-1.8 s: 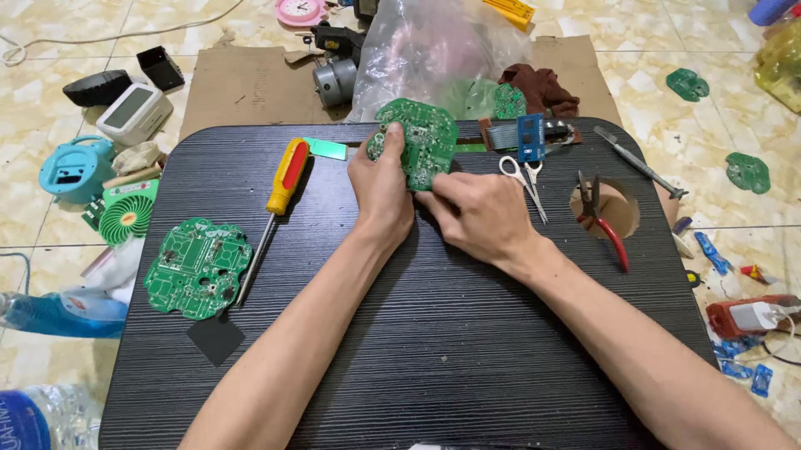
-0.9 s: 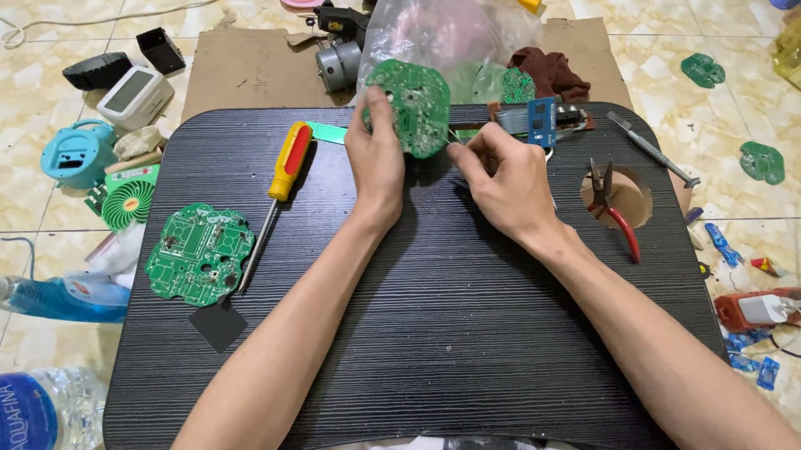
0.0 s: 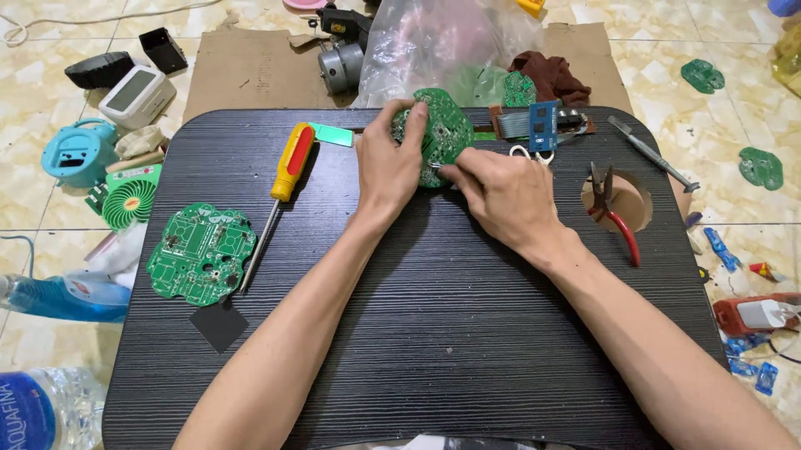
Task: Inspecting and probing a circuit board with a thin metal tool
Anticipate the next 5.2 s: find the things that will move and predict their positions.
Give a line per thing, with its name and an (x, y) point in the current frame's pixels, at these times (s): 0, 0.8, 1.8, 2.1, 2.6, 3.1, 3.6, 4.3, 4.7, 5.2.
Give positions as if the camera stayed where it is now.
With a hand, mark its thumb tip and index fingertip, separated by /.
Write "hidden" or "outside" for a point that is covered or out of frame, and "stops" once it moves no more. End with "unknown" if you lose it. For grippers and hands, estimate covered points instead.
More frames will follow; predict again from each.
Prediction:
green circuit board: (436, 135) (434, 134) (425, 128) (416, 122) (426, 125) (423, 128) (422, 129) (423, 129) (420, 124) (396, 111)
thin metal tweezers: (439, 167) (439, 166) hidden hidden (440, 158) (437, 161) (436, 159) (432, 174) (455, 145) (473, 160)
left hand: (423, 102)/(424, 102) (412, 105)/(419, 107) (397, 107)/(398, 107) (390, 103)/(388, 103) (401, 101)/(402, 103) (395, 108)/(396, 109) (397, 108)/(399, 109) (397, 108)/(398, 110) (393, 103)/(392, 103) (373, 111)/(372, 109)
right hand: (447, 168)/(463, 178) (445, 165)/(464, 176) (436, 181)/(440, 191) (449, 174)/(460, 181) (447, 160)/(453, 163) (443, 168)/(454, 171) (444, 164)/(453, 169) (439, 176)/(448, 185) (460, 152)/(468, 155) (474, 125)/(467, 130)

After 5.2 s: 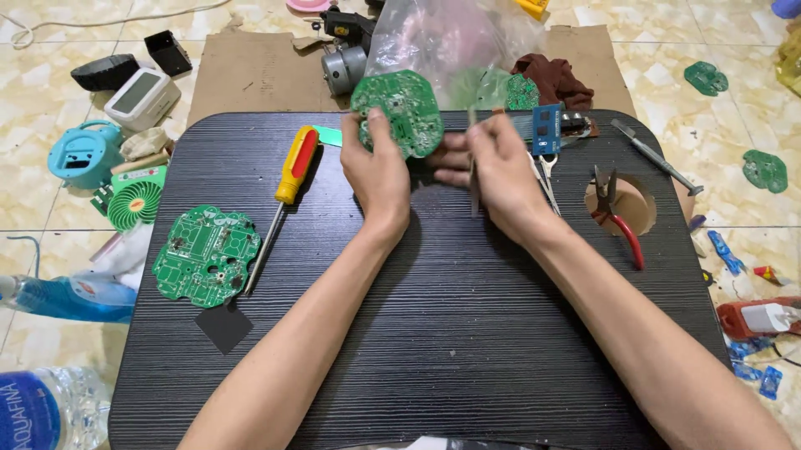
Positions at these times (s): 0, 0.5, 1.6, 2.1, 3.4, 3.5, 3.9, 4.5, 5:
green circuit board: (398, 114) (423, 126) (410, 130) (405, 133) (406, 133) (407, 133) (415, 137) (408, 141) (408, 141)
thin metal tweezers: (474, 162) (481, 132) (454, 159) (453, 150) (445, 157) (446, 158) (444, 158) (441, 159) (447, 163)
left hand: (375, 113)/(374, 111) (424, 125)/(413, 118) (413, 148)/(433, 105) (401, 143)/(426, 101) (401, 140)/(433, 105) (399, 139)/(434, 109) (373, 107)/(431, 99) (360, 123)/(412, 103) (358, 121)/(412, 101)
right hand: (476, 127)/(469, 132) (472, 136)/(483, 132) (448, 169)/(457, 169) (459, 152)/(452, 160) (449, 160)/(454, 167) (449, 161)/(455, 167) (459, 150)/(459, 156) (443, 166)/(450, 169) (443, 169)/(451, 171)

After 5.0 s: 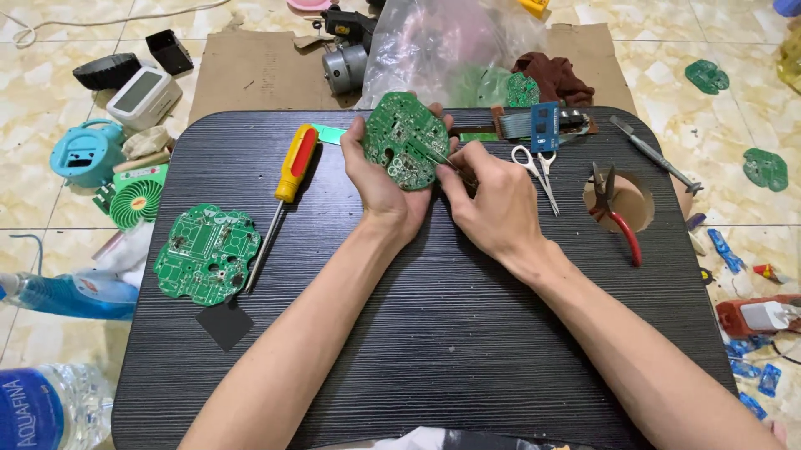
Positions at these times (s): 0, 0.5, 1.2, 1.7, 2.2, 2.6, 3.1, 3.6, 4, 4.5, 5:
thin metal tweezers: (446, 162) (444, 165) (435, 167) (455, 151) (451, 155) (451, 157) (450, 155) (446, 157) (446, 155) (469, 158) (472, 161)
left hand: (357, 120)/(410, 100) (362, 116)/(417, 103) (355, 116)/(413, 103) (355, 113)/(414, 100) (361, 110)/(419, 98) (364, 113)/(416, 99) (366, 110)/(419, 96) (365, 116)/(418, 100) (359, 114)/(412, 101) (364, 95)/(416, 83) (362, 91)/(422, 83)
right hand: (442, 168)/(450, 170) (439, 172)/(450, 172) (440, 174)/(446, 180) (451, 156)/(456, 159) (455, 160)/(456, 163) (455, 162)/(460, 182) (455, 154)/(450, 184) (453, 161)/(449, 171) (449, 162)/(455, 165) (459, 159)/(464, 160) (463, 160)/(468, 163)

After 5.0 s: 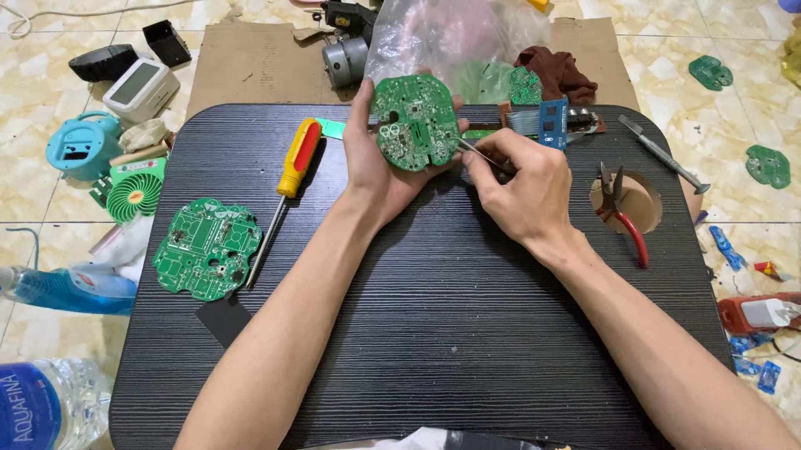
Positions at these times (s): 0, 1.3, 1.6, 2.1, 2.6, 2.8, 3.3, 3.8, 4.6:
green circuit board: (416, 121) (419, 129) (422, 132) stops
thin metal tweezers: (478, 154) (463, 159) (463, 163) (465, 155) (462, 161) (462, 163) (461, 161) (462, 165) (462, 153)
left hand: (366, 80)/(427, 73) (380, 83)/(448, 96) (387, 83)/(450, 99) (383, 92)/(442, 88) (381, 86)/(447, 96) (382, 87)/(447, 98) (385, 86)/(450, 99) (387, 90)/(451, 102) (379, 94)/(447, 95)
right hand: (469, 153)/(474, 156) (460, 162)/(466, 162) (462, 165)/(470, 170) (462, 160)/(465, 165) (460, 161)/(467, 168) (459, 165)/(464, 167) (460, 164)/(465, 169) stops

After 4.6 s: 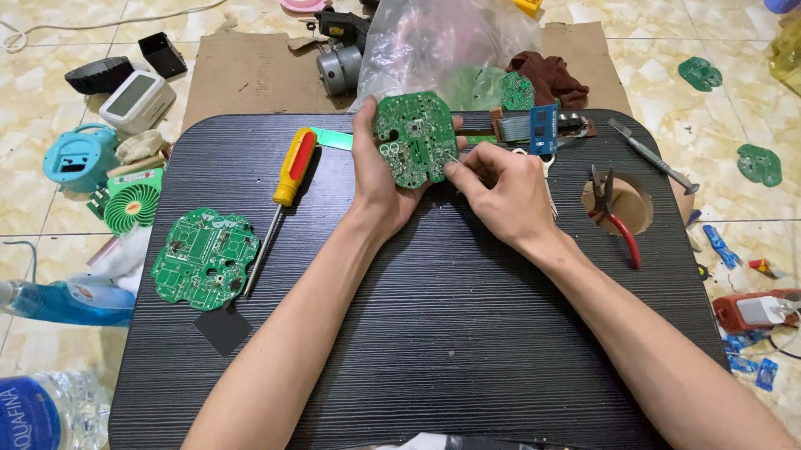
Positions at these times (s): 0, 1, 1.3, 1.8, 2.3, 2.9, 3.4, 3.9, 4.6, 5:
thin metal tweezers: (453, 157) (449, 153) (447, 153) (458, 146) (447, 156) (442, 164) (427, 177) stops
left hand: (371, 101)/(437, 101) (370, 98)/(437, 101) (367, 98)/(437, 100) (358, 97)/(434, 101) (370, 91)/(435, 105) (370, 89)/(424, 91) (372, 103)/(414, 87) (367, 104)/(410, 88) (374, 104)/(416, 91) (374, 111)/(417, 92)
right hand: (449, 166)/(457, 178) (450, 162)/(454, 182) (445, 154)/(451, 176) (461, 149)/(469, 156) (452, 162)/(457, 161) (448, 167)/(461, 177) (433, 179)/(444, 183) stops

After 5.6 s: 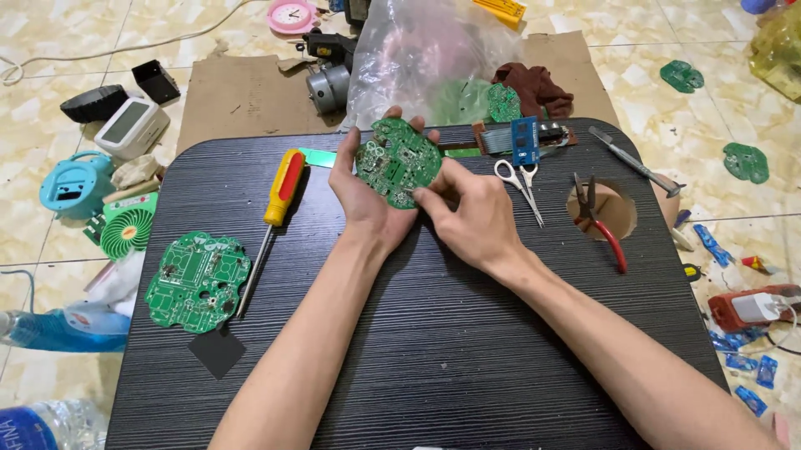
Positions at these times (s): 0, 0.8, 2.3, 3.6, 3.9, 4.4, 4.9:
thin metal tweezers: (412, 191) (411, 194) (409, 191) (415, 189) (433, 167) (418, 185) (420, 183)
right hand: (420, 193)/(435, 198) (416, 197)/(432, 202) (417, 195)/(432, 197) (418, 192)/(432, 196) (436, 173)/(450, 174) (420, 189)/(434, 189) (423, 188)/(435, 191)

